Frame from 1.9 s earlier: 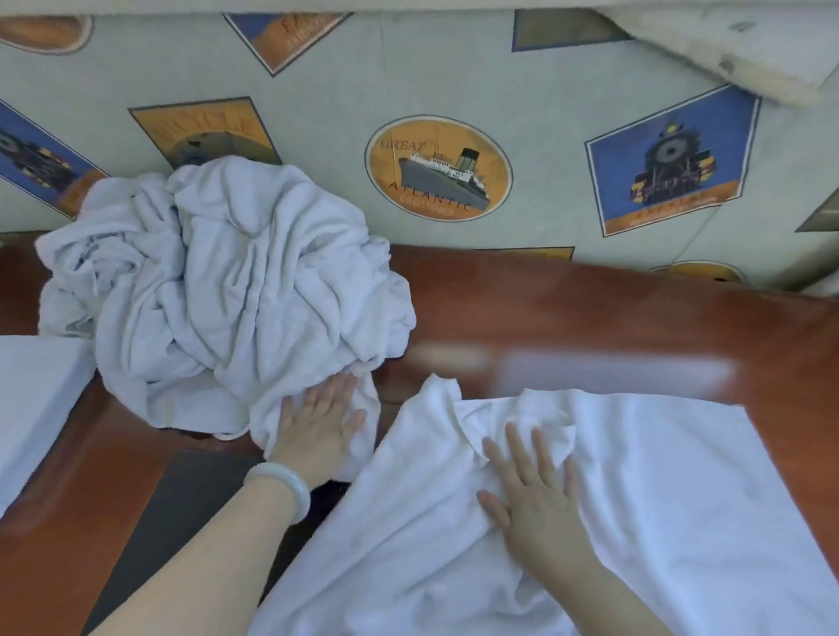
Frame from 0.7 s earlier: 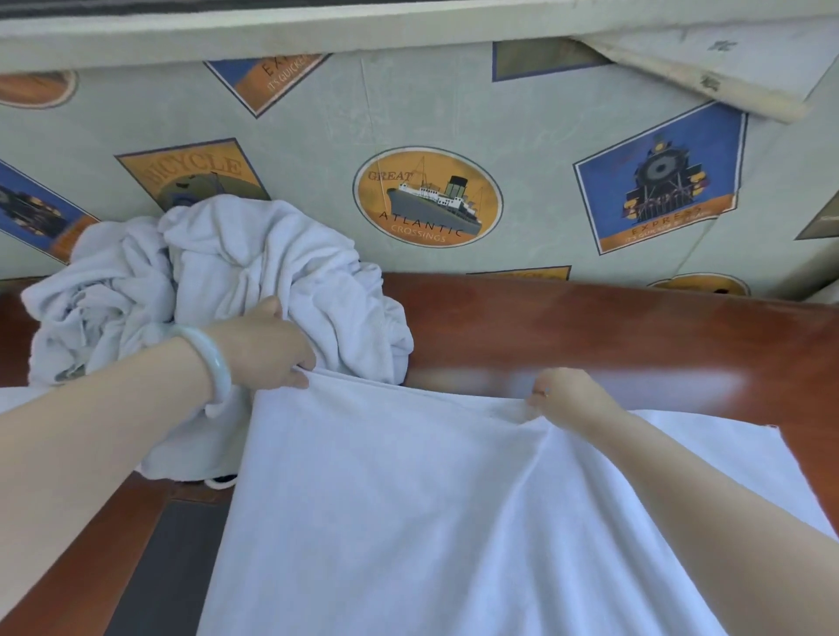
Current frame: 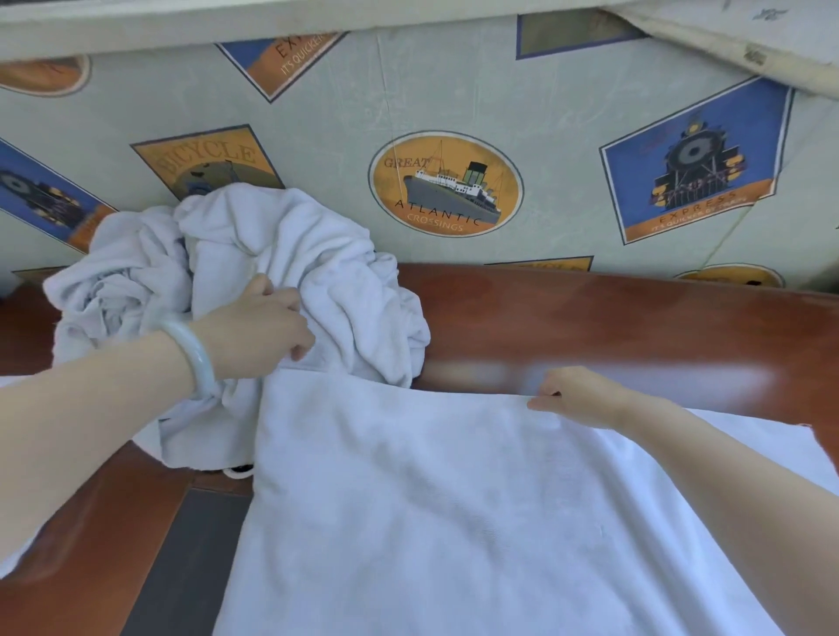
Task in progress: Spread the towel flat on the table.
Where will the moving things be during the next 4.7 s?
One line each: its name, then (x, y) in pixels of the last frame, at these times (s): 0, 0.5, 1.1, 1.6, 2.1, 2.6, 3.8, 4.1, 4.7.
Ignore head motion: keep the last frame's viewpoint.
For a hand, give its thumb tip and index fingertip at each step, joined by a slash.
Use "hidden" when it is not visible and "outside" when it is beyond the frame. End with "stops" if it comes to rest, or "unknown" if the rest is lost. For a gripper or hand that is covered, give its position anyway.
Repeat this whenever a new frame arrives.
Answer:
white towel: (511, 538) (512, 537) (531, 548) (527, 540) (551, 546) (550, 541) (585, 506) (571, 508) (560, 512)
left hand: (276, 338)/(293, 349) (290, 363)/(287, 361) (552, 485)/(544, 444) (564, 482)/(546, 436) (570, 474)/(544, 438) (572, 478)/(553, 444) (556, 382)/(555, 388) (534, 404)/(524, 405) (512, 392)/(505, 391)
right hand: (529, 399)/(560, 408) (537, 383)/(561, 399) (609, 476)/(615, 443) (812, 452)/(820, 435) (778, 496)/(788, 500) (836, 413)/outside outside (821, 418)/(827, 437) (819, 412)/(821, 406)

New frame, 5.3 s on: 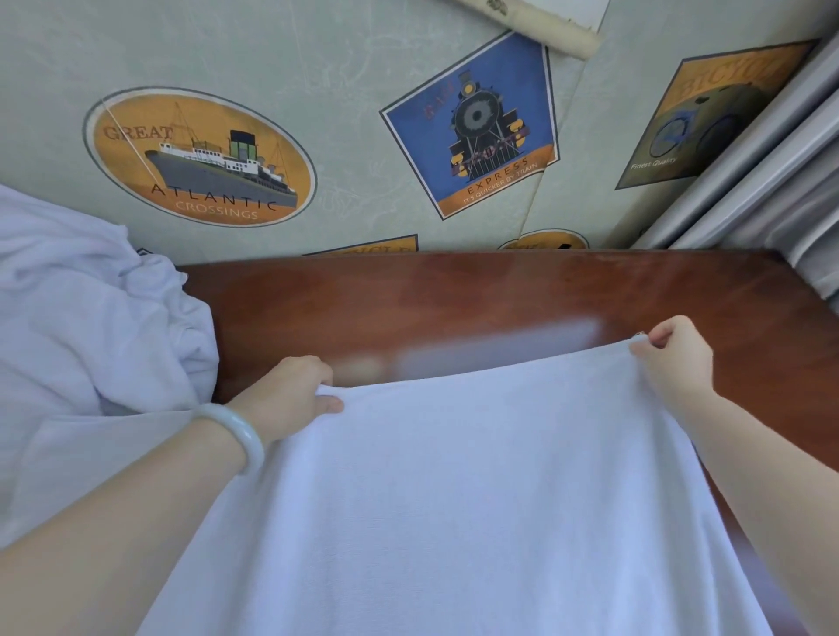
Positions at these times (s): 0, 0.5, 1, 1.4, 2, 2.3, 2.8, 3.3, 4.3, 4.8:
white towel: (406, 538) (405, 539) (399, 571) (394, 585) (379, 604) (378, 581) outside outside outside outside
left hand: (341, 399)/(315, 399) (267, 448)/(275, 413) (186, 405)/(155, 411) (116, 439)/(93, 429) (205, 499)/(205, 444) (356, 501)/(347, 443) (397, 513)/(379, 460) outside/(597, 588) outside outside
right hand: (638, 340)/(650, 340) (502, 421)/(503, 386) (483, 424)/(494, 377) (485, 424)/(496, 374) (485, 422)/(494, 373) (482, 415)/(491, 365) (727, 553)/(709, 504) (755, 592)/(763, 602) (732, 551)/(760, 574) (714, 547)/(722, 535)

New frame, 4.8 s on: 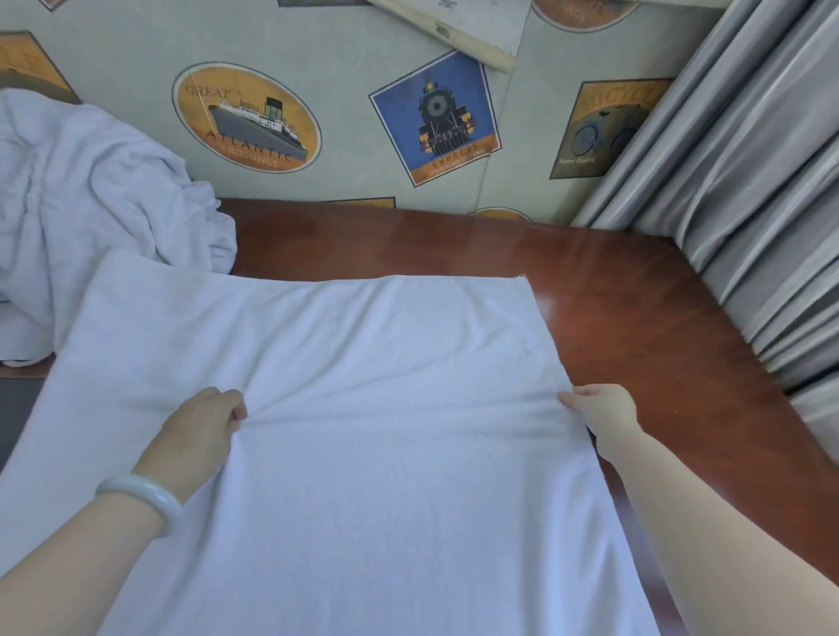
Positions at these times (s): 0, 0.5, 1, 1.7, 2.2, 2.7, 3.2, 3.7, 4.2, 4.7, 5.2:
white towel: (334, 459) (338, 458) (332, 442) (306, 444) (284, 457) (308, 459) (353, 459) (352, 400) (361, 392) (355, 390) (352, 424)
left hand: (225, 424)/(236, 426) (288, 405)/(278, 364) (155, 423)/(141, 382) outside outside (161, 491)/(165, 448) (222, 450)/(224, 429) (232, 332)/(225, 306) (314, 320)/(311, 293) (316, 316)/(309, 289) (242, 367)/(222, 338)
right hand: (558, 397)/(566, 393) (567, 391)/(580, 391) (390, 410)/(395, 368) (336, 438)/(352, 392) (334, 438)/(351, 390) (411, 424)/(431, 389) (452, 411)/(472, 391) (478, 340)/(487, 308) (484, 314)/(503, 292) (514, 301)/(533, 281) (474, 363)/(490, 330)

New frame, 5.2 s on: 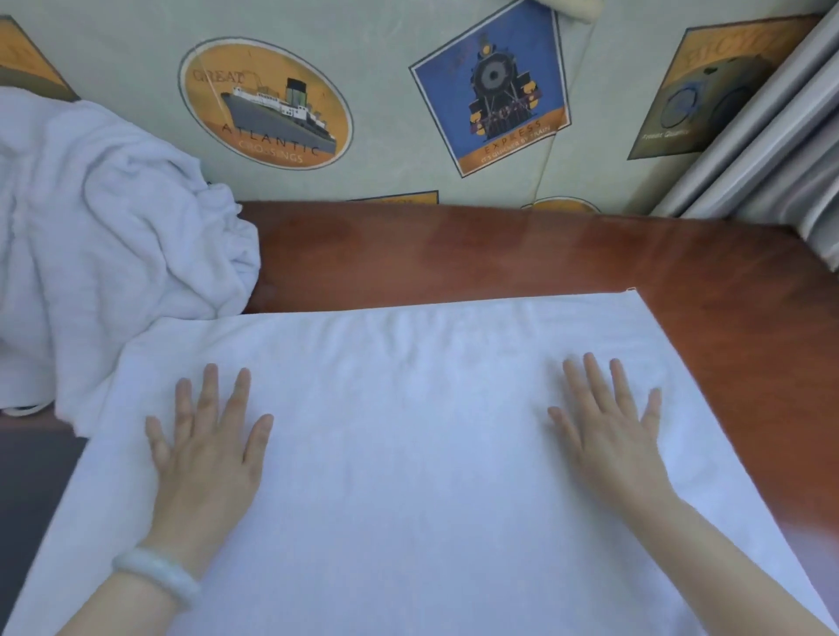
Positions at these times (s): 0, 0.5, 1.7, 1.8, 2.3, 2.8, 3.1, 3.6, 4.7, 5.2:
white towel: (406, 492) (458, 460) (485, 537) (497, 557) (469, 611) outside (470, 582) (457, 577) (487, 579) (473, 568)
left hand: (269, 421)/(246, 378) (330, 369)/(320, 332) outside/(167, 632) outside outside outside outside outside outside outside
right hand: (558, 408)/(573, 360) (584, 355)/(593, 320) (409, 617)/(421, 535) (394, 631)/(418, 544) outside outside outside outside outside outside

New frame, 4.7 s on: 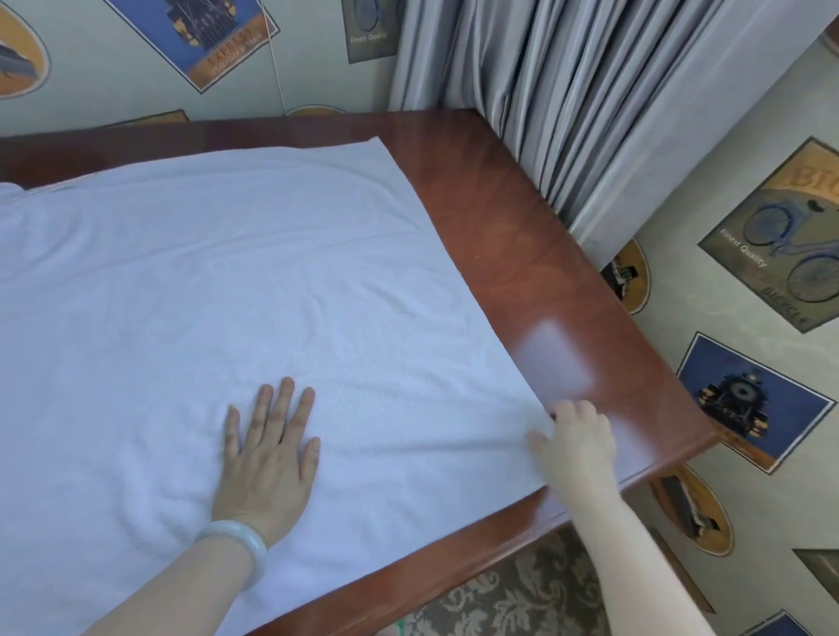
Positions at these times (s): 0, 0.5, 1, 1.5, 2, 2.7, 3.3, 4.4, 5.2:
white towel: (216, 361) (208, 359) (217, 362) (230, 350) (228, 339) (235, 344) (235, 350) (206, 261) (170, 240)
left hand: (311, 435)/(302, 398) (310, 440)/(305, 398) (300, 416)/(299, 388) (234, 357)/(221, 321) (232, 358)/(219, 319) (190, 424)/(184, 385) (131, 411)/(131, 388) outside outside
right hand: (535, 433)/(550, 413) (435, 383)/(464, 352) (396, 333)/(415, 297) (412, 295)/(425, 268) (309, 283)/(314, 248) (284, 352)/(283, 314) (266, 344)/(263, 300) (111, 246)/(130, 236) (103, 244)/(124, 240)

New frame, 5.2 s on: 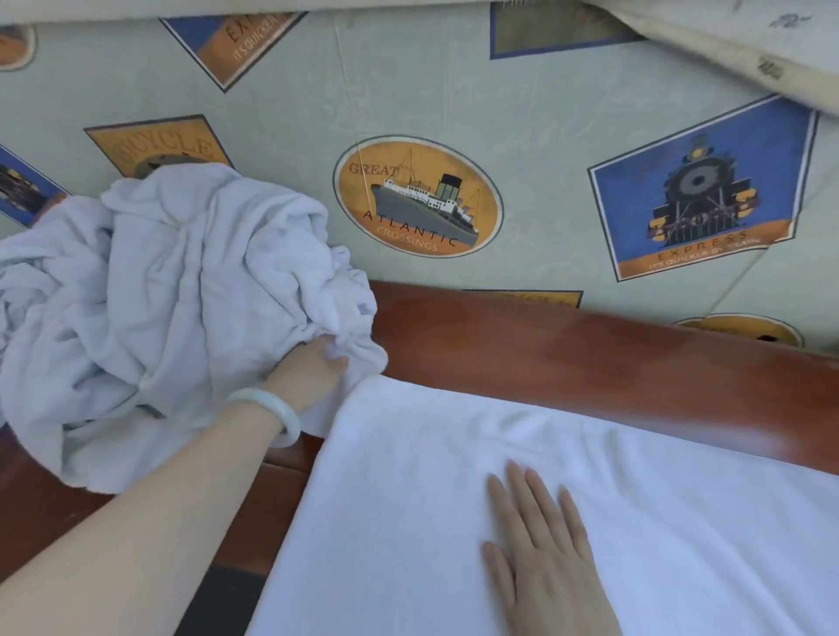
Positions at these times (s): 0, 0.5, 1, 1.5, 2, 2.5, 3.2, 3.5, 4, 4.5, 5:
white towel: (577, 544) (585, 548) (589, 553) (604, 583) (636, 596) (608, 604) outside outside outside outside outside
pile of crumpled white towels: (184, 315) (320, 329) stops
left hand: (344, 356)/(327, 341) (368, 364)/(354, 373) (357, 378)/(353, 368) (506, 459)/(499, 423) (630, 499)/(596, 451) (768, 561)/(753, 498) outside/(696, 580) outside/(614, 607) outside outside outside
right hand: (496, 521)/(498, 482) (490, 465)/(498, 418) (488, 467)/(499, 424) (517, 450)/(518, 405) (834, 536)/(835, 493) outside outside outside outside outside unknown

